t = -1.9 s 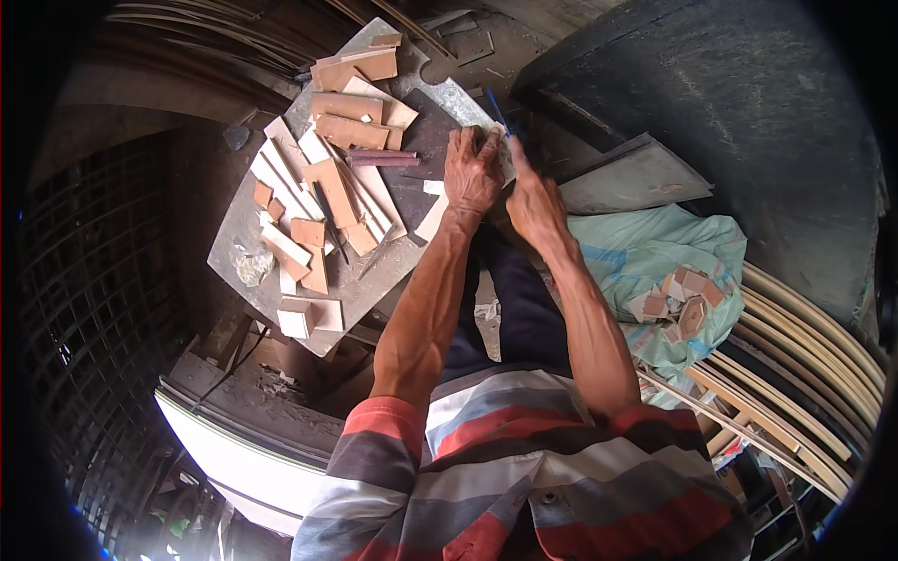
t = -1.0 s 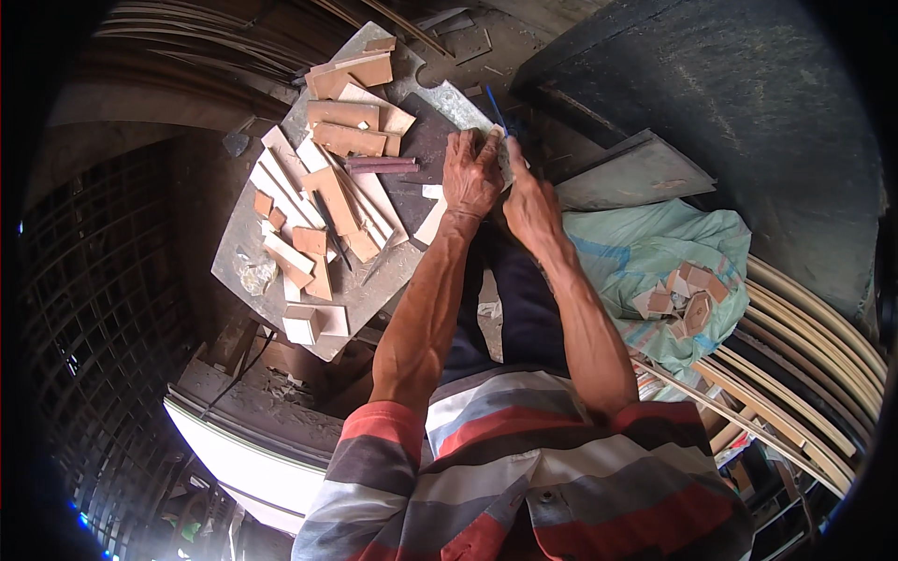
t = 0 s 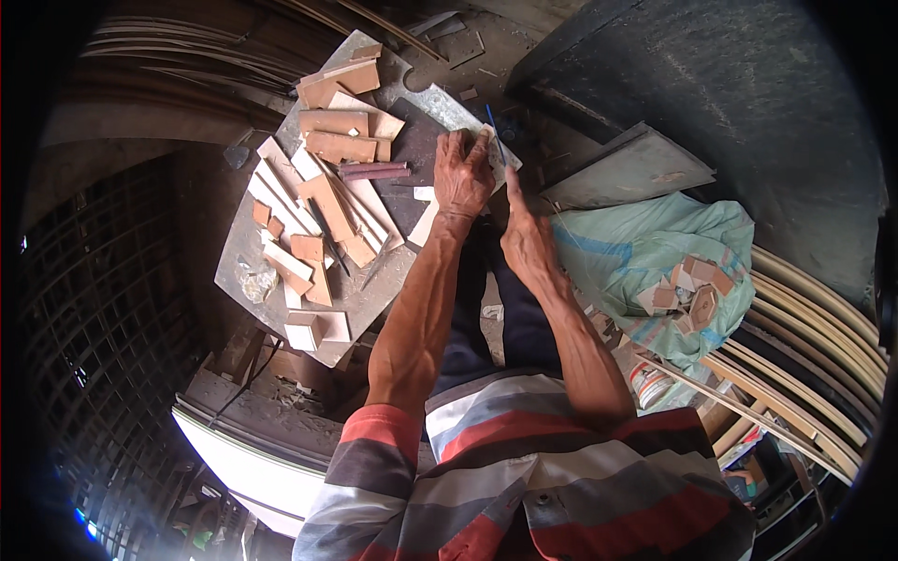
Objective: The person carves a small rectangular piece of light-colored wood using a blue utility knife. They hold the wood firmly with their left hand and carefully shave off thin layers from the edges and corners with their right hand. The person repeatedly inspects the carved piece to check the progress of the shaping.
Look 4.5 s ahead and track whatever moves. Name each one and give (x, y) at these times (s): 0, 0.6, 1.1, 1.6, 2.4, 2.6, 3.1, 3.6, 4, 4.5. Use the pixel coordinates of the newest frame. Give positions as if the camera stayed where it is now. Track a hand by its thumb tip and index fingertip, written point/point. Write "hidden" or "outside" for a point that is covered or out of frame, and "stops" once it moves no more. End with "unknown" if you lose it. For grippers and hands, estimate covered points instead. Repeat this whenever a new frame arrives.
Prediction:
blue utility knife: (500, 140) (494, 125) (497, 136) (494, 131) (496, 140) (493, 135) (490, 125) (490, 123) (497, 148) (497, 151)

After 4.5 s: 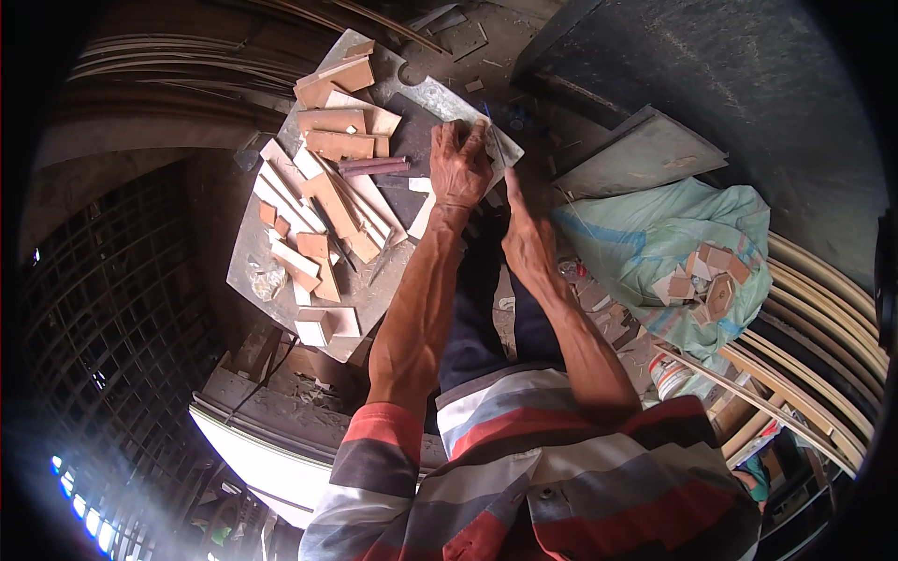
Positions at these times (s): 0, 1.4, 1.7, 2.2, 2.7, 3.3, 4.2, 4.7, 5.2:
blue utility knife: (498, 142) (503, 130) (504, 145) (506, 147) (493, 130) (497, 115) (496, 116) (496, 111) (490, 109)
light-colored wood strip: (424, 217) (422, 196) (422, 195) (422, 197) (422, 197) (433, 188) (427, 193) stops
left hand: (477, 146)/(487, 123) (484, 132)/(478, 125) (483, 129)/(474, 129) (484, 128)/(471, 134) (482, 133)/(473, 136) (492, 146)/(492, 127) (485, 142)/(489, 126) stops
right hand: (515, 213)/(513, 161) (524, 198)/(523, 159) (517, 206)/(515, 168) (513, 211)/(516, 164) (505, 198)/(508, 141) (526, 187)/(515, 140) (519, 192)/(511, 143) (522, 187)/(512, 138) (517, 193)/(509, 138)

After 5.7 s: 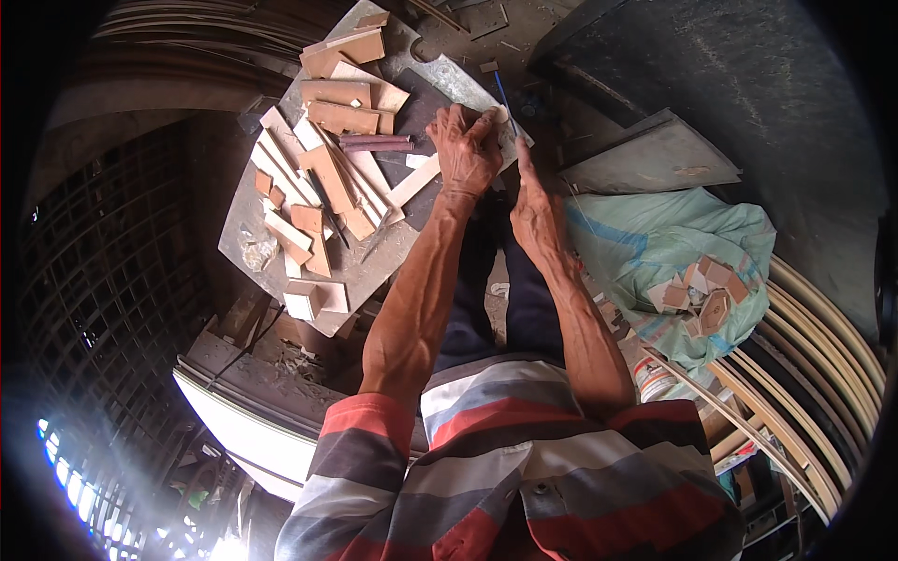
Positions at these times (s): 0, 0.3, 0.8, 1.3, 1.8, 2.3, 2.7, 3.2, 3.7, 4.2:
blue utility knife: (508, 109) (509, 115) (511, 112) (525, 130) (542, 124) (526, 120) (525, 123) (524, 122) (526, 126) (534, 126)
light-colored wood strip: (427, 173) (428, 173) (429, 173) (421, 149) (424, 140) (433, 140) stops
left hand: (492, 130)/(498, 113) (489, 130)/(495, 113) (493, 127)/(497, 110) (493, 135)/(499, 117) (498, 139)/(506, 122) (506, 141)/(513, 122) (512, 138)/(511, 120) (512, 127)/(505, 123) (512, 138)/(506, 119) (517, 140)/(512, 128)
right hand: (524, 189)/(526, 138) (524, 196)/(521, 148) (534, 189)/(533, 140) (547, 177)/(548, 175) (559, 177)/(554, 157) (552, 164)/(551, 159) (556, 164)/(550, 140) (570, 188)/(551, 137) (571, 201)/(554, 143) (585, 194)/(565, 141)

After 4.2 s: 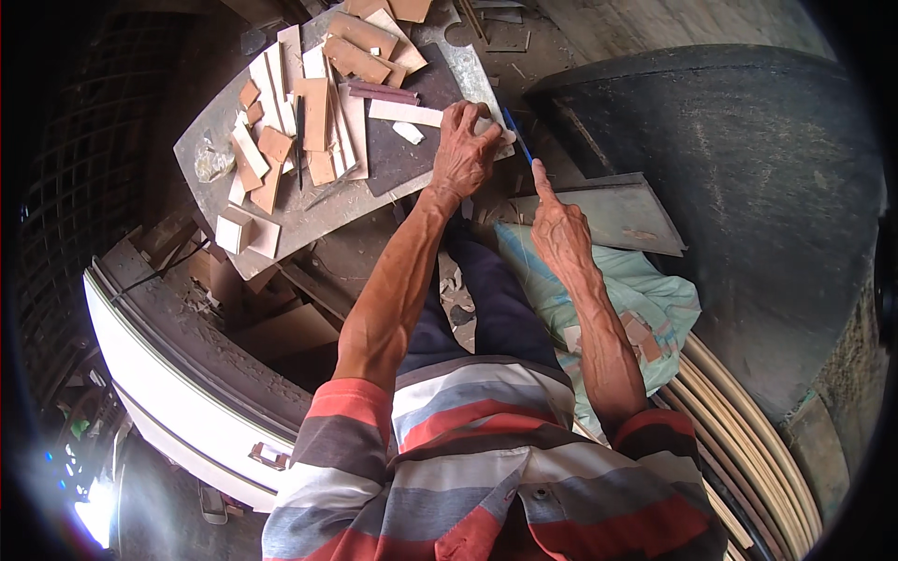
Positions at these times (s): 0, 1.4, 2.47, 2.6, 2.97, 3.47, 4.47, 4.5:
right hand: (542, 216)/(543, 163) (536, 204)/(535, 148) (543, 193)/(537, 149) (538, 180)/(532, 138) (541, 180)/(548, 157) (541, 167)/(545, 169) (532, 166)/(536, 165) (528, 161)/(532, 161)

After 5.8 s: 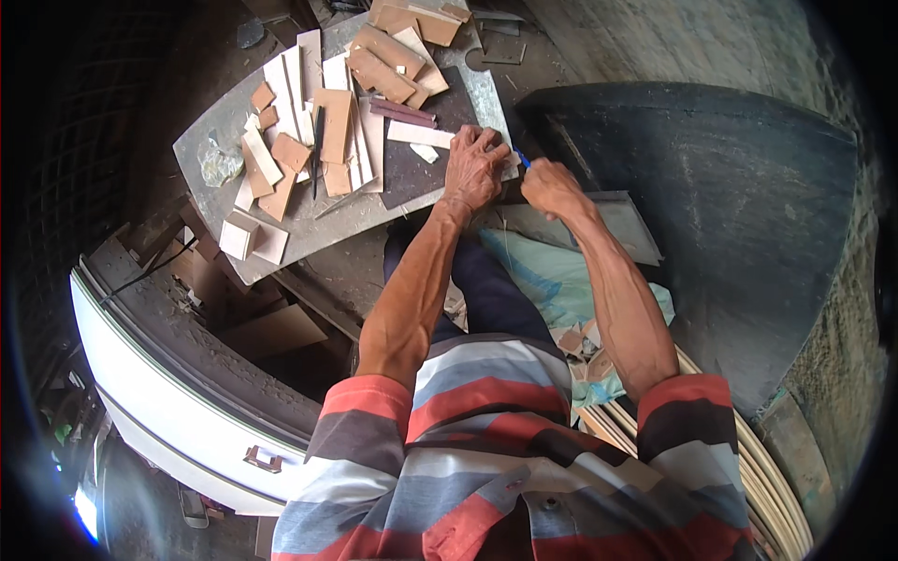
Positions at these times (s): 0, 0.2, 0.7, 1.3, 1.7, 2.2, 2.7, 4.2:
blue utility knife: (523, 160) (538, 177) (531, 163) (530, 168) (526, 163) (525, 162) (535, 173) (530, 166)
right hand: (528, 186)/(532, 186) (557, 208)/(561, 191) (550, 188)/(545, 162) (554, 206)/(548, 173) (546, 197)/(543, 167) (547, 202)/(541, 170) (556, 209)/(550, 177) (550, 193)/(546, 178)

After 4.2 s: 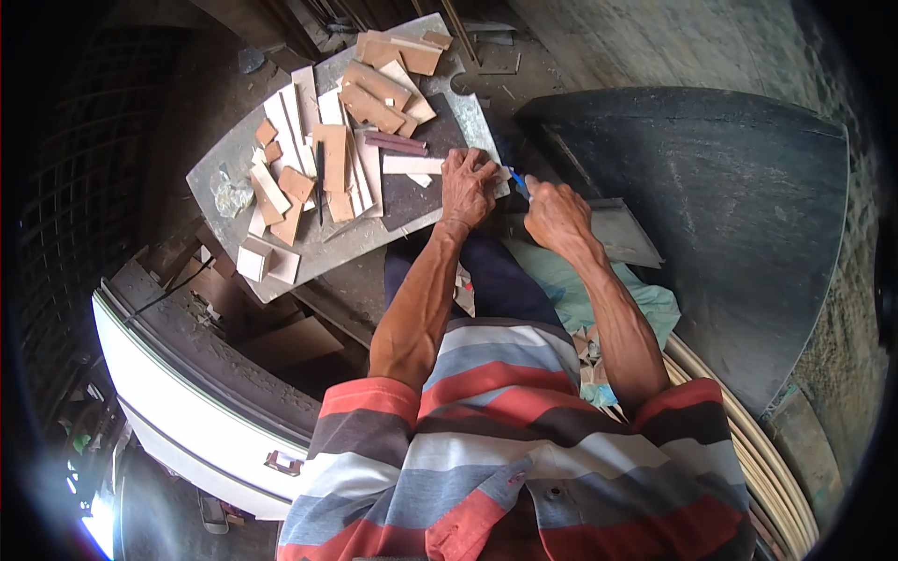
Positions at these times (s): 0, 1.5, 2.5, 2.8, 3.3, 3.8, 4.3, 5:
light-colored wood strip: (434, 165) (434, 167) (435, 164) (433, 167) (434, 168) (434, 170) (434, 169) (430, 187)
right hand: (540, 207)/(536, 193) (547, 196)/(541, 181) (539, 186)/(538, 180) (552, 195)/(547, 188) (546, 195)/(539, 186) (537, 199)/(533, 191) (532, 201)/(529, 189) (541, 212)/(539, 201)

